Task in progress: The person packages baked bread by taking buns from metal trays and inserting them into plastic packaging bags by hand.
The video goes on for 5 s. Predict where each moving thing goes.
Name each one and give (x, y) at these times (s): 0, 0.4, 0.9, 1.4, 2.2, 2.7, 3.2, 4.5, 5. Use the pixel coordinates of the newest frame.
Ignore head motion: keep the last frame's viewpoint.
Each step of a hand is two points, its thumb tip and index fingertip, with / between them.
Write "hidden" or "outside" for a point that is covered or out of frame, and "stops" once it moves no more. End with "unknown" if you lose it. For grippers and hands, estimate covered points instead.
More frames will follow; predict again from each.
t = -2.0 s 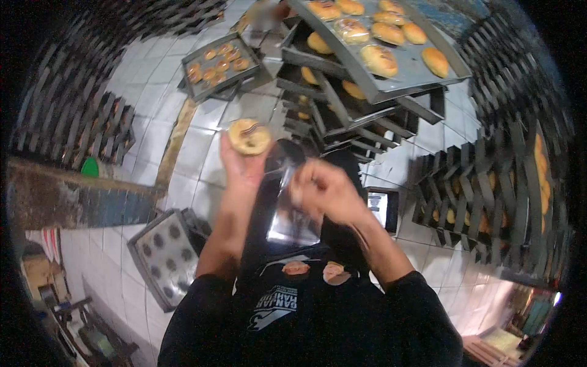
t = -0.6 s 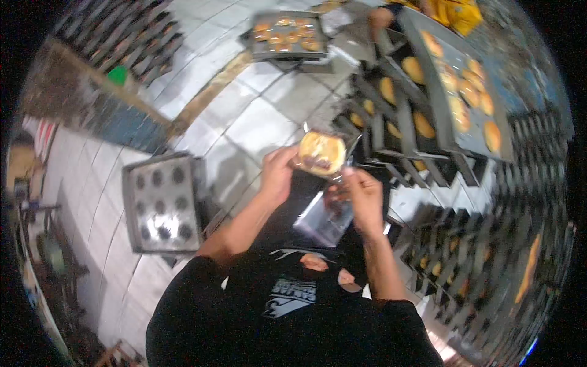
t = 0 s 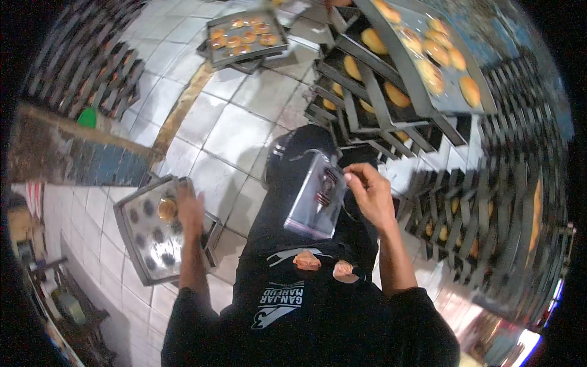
golden bun: (470, 91) (470, 91) (470, 91) (474, 79) (312, 157) (307, 136) (312, 101) (309, 167) (317, 157)
clear plastic bag: (316, 195) (331, 197) (329, 190) (301, 141) (312, 117) (296, 109) (312, 106) (310, 161) (317, 159)
left hand: (199, 194)/(188, 182) (318, 201)/(334, 191) (312, 175)/(310, 183) (294, 141)/(303, 146) (309, 116)/(334, 123) (294, 119)/(316, 116) (311, 105)/(319, 98) (290, 115)/(300, 133) (298, 148)/(303, 158)
right hand: (348, 177)/(351, 171) (367, 211)/(380, 191) (475, 63)/(476, 62) (472, 83)/(473, 78) (341, 175)/(339, 159) (320, 171)/(319, 136) (329, 152)/(320, 118) (356, 127)/(355, 151) (352, 169)/(345, 180)

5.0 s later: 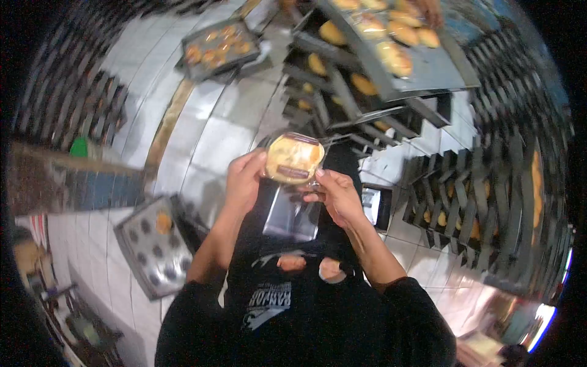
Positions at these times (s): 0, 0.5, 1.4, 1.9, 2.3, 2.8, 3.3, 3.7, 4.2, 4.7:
golden bun: (293, 159) (425, 39) stops
clear plastic bag: (293, 161) (425, 39) stops
metal baking tray of buns: (399, 41) (399, 41) (385, 13) (377, 12) stops
golden bun: hidden hidden (422, 77) (430, 85) (328, 170) (367, 170) (298, 179) (290, 161) (285, 130) (297, 115)
clear plastic bag: hidden (310, 202) (290, 158) (303, 162) (308, 118) (289, 145) (279, 132) (290, 126) (277, 114) (297, 117)
left hand: (261, 154)/(267, 164) (291, 203)/(301, 190) (283, 157)/(288, 166) (283, 159)/(290, 165) (306, 117)/(309, 122) (264, 149)/(260, 147) (258, 131)/(261, 137) (285, 143)/(299, 138) (259, 136)/(280, 123) (275, 117)/(301, 109)
right hand: (318, 168)/(312, 179) (340, 206)/(356, 176) (455, 70)/(449, 66) (428, 88)/(433, 79) (340, 184)/(346, 169) (393, 182)/(365, 152) (304, 192)/(311, 178) (309, 174)/(301, 167) (303, 165)/(289, 138) (300, 147)/(291, 123)

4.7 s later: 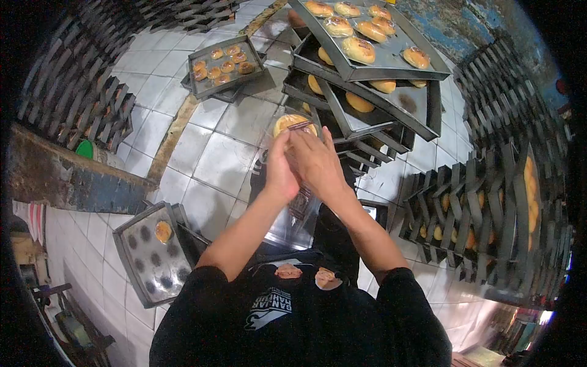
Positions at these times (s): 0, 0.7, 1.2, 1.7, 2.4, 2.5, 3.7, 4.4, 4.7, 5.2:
golden bun: (294, 128) (279, 172) (289, 163) (337, 129) (420, 100) stops
clear plastic bag: (294, 130) (280, 172) (288, 155) (336, 129) (420, 100) stops
golden bun: (382, 85) (382, 85) (382, 85) (382, 85) (382, 85) (380, 77) (281, 158) (283, 124) (278, 132) (288, 168)
clear plastic bag: hidden hidden hidden hidden (303, 200) (291, 186) (274, 133) (276, 128) (278, 137) (289, 164)
left hand: (275, 131)/(299, 125) (253, 152)/(275, 154) (263, 135)/(268, 139) (290, 147)/(293, 138) (295, 196)/(295, 204) (279, 173)/(278, 183) (272, 137)/(289, 136) (262, 122)/(289, 116) (248, 119)/(277, 118) (261, 143)/(279, 145)
right hand: (297, 157)/(289, 136) (294, 186)/(298, 172) (317, 127)/(321, 145) (366, 150)/(366, 153) (365, 125)/(365, 116) (383, 65)/(390, 69) (288, 187)/(288, 157) (295, 157)/(287, 138) (283, 227)/(294, 224) (302, 154)/(303, 147)

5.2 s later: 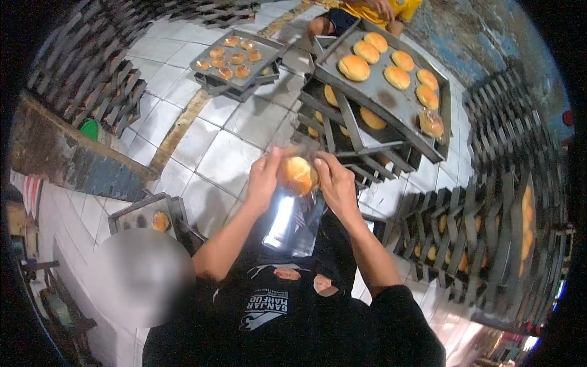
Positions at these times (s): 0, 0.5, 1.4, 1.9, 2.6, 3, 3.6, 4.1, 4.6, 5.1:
golden bun: (297, 175) (293, 186) (395, 97) stops
clear plastic bag: (297, 171) (294, 179) (395, 97) stops
golden bun: (354, 67) (354, 67) (354, 67) (354, 67) (342, 63) (319, 159) (287, 152) (290, 137) (297, 176) (286, 180)
clear plastic bag: hidden hidden (294, 208) (311, 224) (256, 155) (303, 137) (274, 141) (288, 141) (297, 170) (286, 181)
left hand: (277, 148)/(293, 152) (277, 144)/(286, 153) (302, 195)/(308, 177) (299, 215)/(300, 222) (242, 148)/(254, 151) (291, 120)/(301, 124) (285, 140)/(300, 133) (260, 123)/(293, 122) (283, 149)/(295, 157) (257, 173)/(265, 184)
right hand: (315, 164)/(316, 157) (321, 152)/(321, 161) (400, 160)/(414, 148) (357, 205)/(356, 194) (340, 67)/(353, 53) (326, 176)/(329, 157) (305, 176)/(299, 148) (295, 238)/(299, 236) (312, 161)/(316, 161) (313, 179)/(315, 196)

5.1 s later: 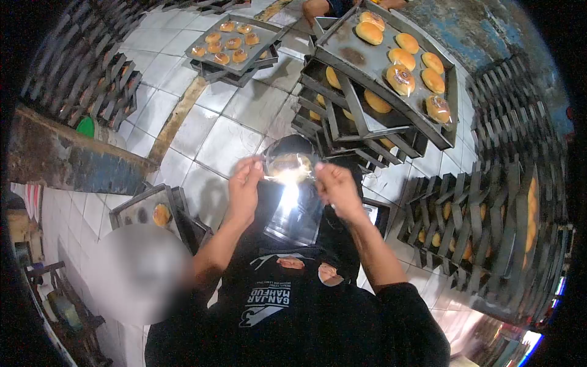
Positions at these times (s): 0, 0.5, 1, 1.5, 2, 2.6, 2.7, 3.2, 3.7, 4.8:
golden bun: (288, 167) (367, 60) (351, 54) stops
clear plastic bag: (288, 167) (366, 60) (351, 54) stops
golden bun: (369, 33) (369, 33) (370, 34) (370, 35) (383, 41) (287, 151) (289, 148) (293, 122) (284, 167) (358, 36)
clear plastic bag: hidden hidden (306, 205) (294, 163) (275, 118) (282, 122) (282, 125) (292, 127) (284, 163) (358, 36)
left hand: (257, 162)/(265, 172) (320, 127)/(317, 105) (301, 204)/(308, 194) (285, 162)/(289, 169) (264, 119)/(271, 121) (278, 130)/(296, 128) (276, 137)/(297, 133) (262, 116)/(299, 111) (262, 139)/(283, 138) (304, 185)/(306, 160)
right hand: (316, 166)/(319, 184) (381, 107)/(388, 91) (336, 199)/(338, 190) (371, 22)/(382, 36) (369, 47)/(376, 38) (296, 178)/(297, 154) (293, 176)/(290, 151) (294, 179)/(293, 170) (301, 170)/(304, 161) (366, 111)/(384, 90)

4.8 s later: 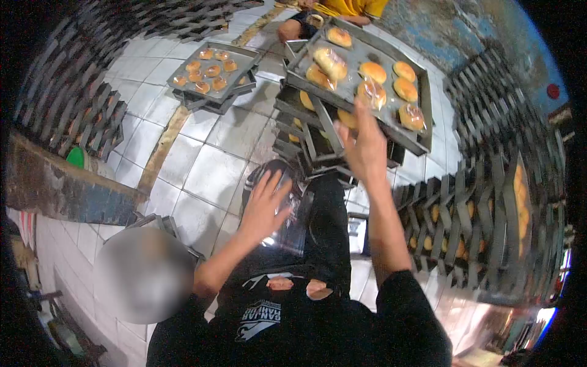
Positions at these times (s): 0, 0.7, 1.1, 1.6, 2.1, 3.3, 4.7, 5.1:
golden bun: (372, 72) (372, 72) (371, 70) (304, 153) (262, 180) (249, 167) (375, 77) (375, 77)
clear plastic bag: (286, 216) (285, 213) (275, 173) (254, 149) (260, 160) (251, 170) (375, 77) (375, 77)
clear plastic bag: hidden hidden hidden hidden hidden hidden (284, 223) (292, 232)
left hand: (286, 206)/(285, 183) (272, 209)/(274, 218) (265, 181)/(271, 185) (251, 143)/(259, 144) (252, 156)/(270, 155) (228, 156)/(257, 154) (280, 209)/(282, 189) (280, 227)/(284, 208)
right hand: (335, 131)/(352, 108) (360, 142)/(361, 147) (366, 62)/(376, 67) (308, 161)/(315, 135) (274, 201)/(268, 180) (276, 217)/(282, 205) (378, 115)/(396, 93) (317, 225)/(318, 212)

